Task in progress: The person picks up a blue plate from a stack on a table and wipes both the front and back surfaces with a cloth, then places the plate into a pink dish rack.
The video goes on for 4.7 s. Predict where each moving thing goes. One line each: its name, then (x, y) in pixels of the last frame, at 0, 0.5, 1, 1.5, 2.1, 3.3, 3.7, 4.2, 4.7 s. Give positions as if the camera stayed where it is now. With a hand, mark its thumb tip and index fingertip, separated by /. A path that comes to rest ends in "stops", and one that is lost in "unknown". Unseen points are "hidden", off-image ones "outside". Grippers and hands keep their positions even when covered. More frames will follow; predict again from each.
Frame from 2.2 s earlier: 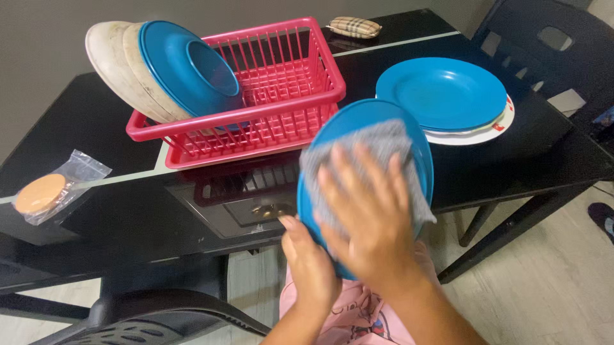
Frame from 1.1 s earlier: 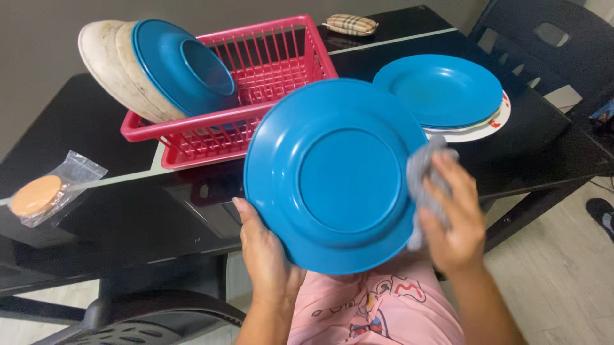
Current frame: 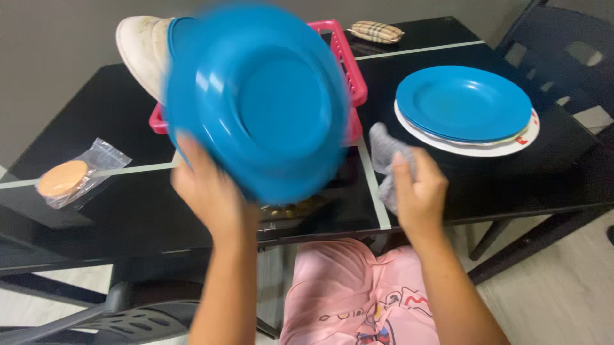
blue plastic plate: (257, 103) (240, 28) (247, 51) (230, 72) stops
blue plastic plate: (463, 103) (463, 103) (463, 103) (463, 103) (463, 103) (473, 91) (484, 93) (436, 225) (428, 247)
gray cloth: (390, 165) (389, 180) (390, 181) (390, 184) (390, 184) (415, 187) (415, 194) (414, 205) (419, 212)
left hand: (181, 138)/(213, 121) (215, 13)/(216, 26) (232, 34)/(208, 25) (226, 40)/(226, 23) (353, 70)/(359, 57) (424, 73)/(407, 63) (357, 96)/(368, 77) (342, 223)/(362, 205) (345, 241)/(365, 223)
right hand: (400, 153)/(398, 155) (356, 174)/(363, 164) (357, 175)/(364, 164) (357, 180)/(364, 168) (352, 183)/(362, 174) (365, 186)/(367, 177) (395, 177)/(398, 167) (393, 245)/(408, 202) (376, 231)/(386, 191)

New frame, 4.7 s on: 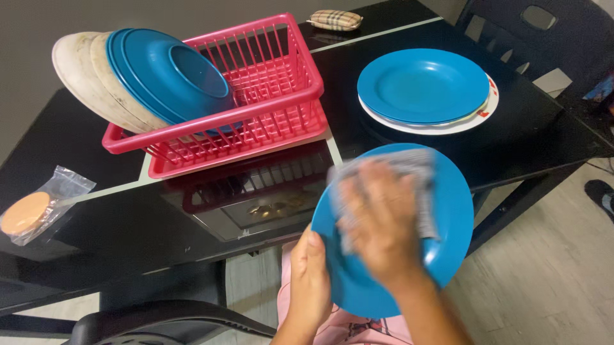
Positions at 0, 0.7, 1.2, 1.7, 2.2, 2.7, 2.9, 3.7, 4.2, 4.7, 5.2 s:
blue plastic plate: (391, 230) (386, 234) (350, 210) (309, 190) (311, 185) (372, 222) (374, 223) (388, 235) (404, 233) (390, 242) (399, 243)
gray cloth: (382, 196) (363, 204) (377, 200) (389, 191) (390, 191) (402, 164) (355, 186) (384, 180) (386, 179) (399, 176) (406, 175)
left hand: (313, 234)/(335, 214) (310, 236)/(332, 213) (269, 226)/(299, 211) (230, 219)/(258, 195) (231, 214)/(262, 194) (295, 224)/(323, 208) (298, 223)/(323, 208) (334, 222)/(340, 204) (346, 235)/(349, 218) (341, 238)/(348, 225) (335, 229)/(351, 218)
right hand: (344, 220)/(347, 180) (321, 239)/(319, 199) (337, 220)/(338, 179) (350, 220)/(346, 183) (355, 223)/(348, 190) (359, 177)/(369, 140) (314, 234)/(309, 196) (327, 191)/(351, 180) (326, 193)/(349, 173) (359, 172)/(378, 163) (354, 169)/(378, 162)

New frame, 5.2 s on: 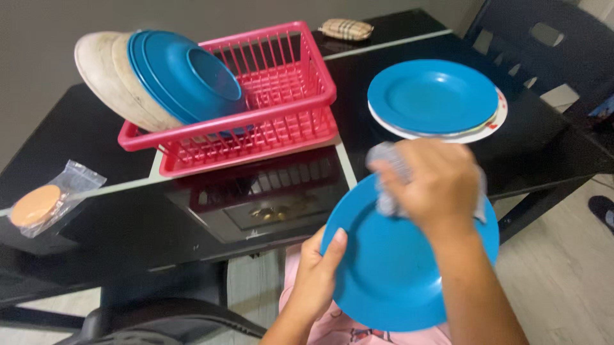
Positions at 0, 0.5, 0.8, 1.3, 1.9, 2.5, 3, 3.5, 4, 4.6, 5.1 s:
blue plastic plate: (409, 247) (392, 235) (377, 205) (372, 207) (374, 208) (388, 223) (336, 188) (317, 178) (380, 223) (379, 207) (371, 203)
gray cloth: (418, 180) (458, 196) (379, 214) (374, 197) (390, 188) (400, 173) (409, 188) (387, 201) (413, 167) (398, 157) (340, 199)
left hand: (345, 232)/(359, 221) (328, 232)/(344, 225) (296, 216)/(321, 207) (292, 214)/(315, 199) (293, 226)/(313, 208) (314, 238)/(338, 224) (259, 222)/(284, 199) (245, 221)/(268, 194) (292, 205)/(315, 192) (293, 224)/(324, 207) (282, 223)/(312, 208)
right hand: (366, 172)/(390, 166) (458, 185)/(478, 168) (337, 243)/(350, 201) (354, 215)/(345, 184) (378, 222)/(377, 190) (353, 192)/(349, 161) (370, 213)/(373, 176) (360, 227)/(358, 194) (404, 181)/(402, 132) (371, 166)/(384, 127) (316, 233)/(299, 204)

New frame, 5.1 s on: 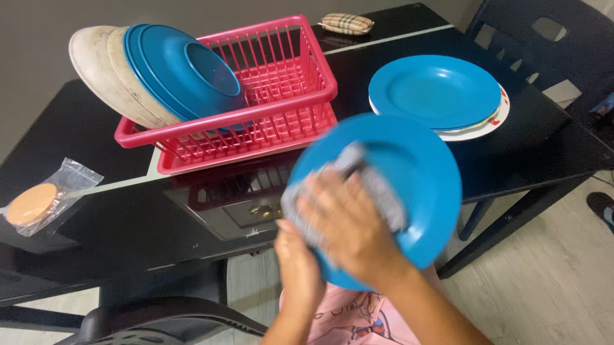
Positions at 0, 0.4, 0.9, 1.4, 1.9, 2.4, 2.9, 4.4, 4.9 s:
blue plastic plate: (374, 201) (371, 202) (384, 206) (400, 220) (393, 225) (344, 189) (362, 192) (407, 194) (397, 190)
gray cloth: (343, 196) (399, 171) (413, 154) (359, 169) (401, 162) (437, 196) (361, 200) (506, 173) (494, 174)
left hand: (284, 220)/(314, 206) (281, 218)/(310, 208) (295, 215)/(323, 219) (322, 231)/(341, 217) (341, 218)/(343, 199) (267, 208)/(280, 187) (288, 213)/(302, 197) (370, 259)/(381, 250) (317, 214)/(337, 234)
right hand: (319, 231)/(302, 201) (359, 193)/(361, 153) (368, 175)/(372, 130) (339, 176)/(341, 144) (347, 168)/(366, 155) (406, 196)/(426, 152) (318, 236)/(314, 196) (495, 151)/(503, 126) (464, 211)/(548, 161)

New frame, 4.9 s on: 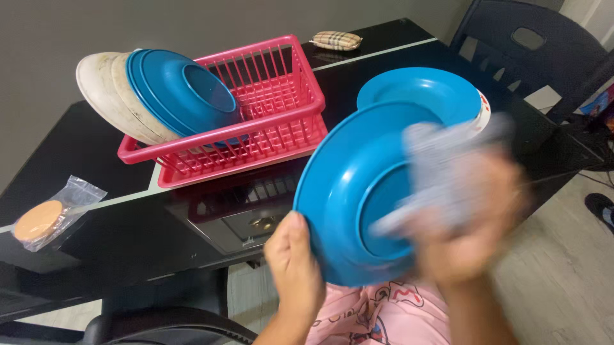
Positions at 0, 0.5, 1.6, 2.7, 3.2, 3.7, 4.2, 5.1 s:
blue plastic plate: (372, 194) (365, 211) (314, 183) (320, 184) (330, 200) (326, 199) (331, 191) (351, 200)
gray cloth: (443, 172) (358, 198) (370, 196) (345, 221) (366, 249) (353, 253) (525, 164) (369, 222)
left hand: (299, 220)/(320, 238) (286, 220)/(318, 228) (225, 209)/(260, 199) (235, 215)/(269, 194) (250, 223)/(284, 208) (243, 228)/(279, 211) (253, 217)/(284, 205) (282, 223)/(311, 221)
right hand: (421, 207)/(486, 158) (322, 225)/(321, 191) (352, 231)/(347, 197) (343, 233)/(373, 188) (376, 186)/(390, 183) (368, 204)/(390, 197) (455, 215)/(465, 194) (330, 252)/(342, 200)

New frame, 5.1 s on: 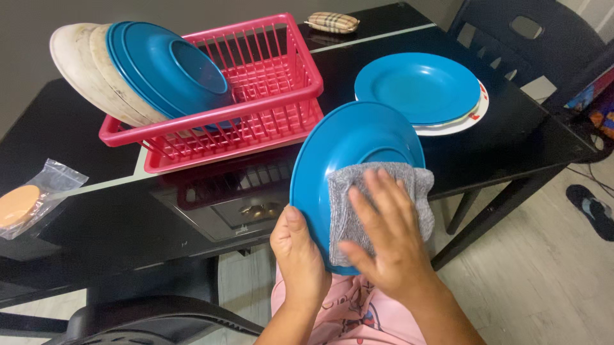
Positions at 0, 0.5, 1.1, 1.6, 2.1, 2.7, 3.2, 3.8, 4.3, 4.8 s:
blue plastic plate: (358, 188) (361, 189) (355, 182) (356, 191) (361, 202) (371, 221) (376, 215) (377, 211) (378, 218) (331, 164)
gray cloth: (379, 211) (365, 197) (356, 183) (396, 170) (386, 172) (359, 170) (401, 141) (421, 145) (424, 151) (424, 200)
left hand: (286, 211)/(316, 209) (284, 215)/(320, 203) (279, 207)/(314, 200) (271, 205)/(307, 200) (281, 210)/(314, 216) (313, 224)/(334, 229) (314, 230)/(332, 223) (328, 219)/(334, 218) (322, 222)/(331, 225) (252, 205)/(274, 184)
right hand: (337, 242)/(352, 188) (337, 226)/(333, 180) (323, 204)/(321, 162) (363, 183)/(370, 139) (340, 192)/(333, 152) (334, 164)/(341, 150) (384, 125)/(387, 126) (415, 119)/(418, 129) (412, 134)/(415, 136) (431, 170)/(437, 165)

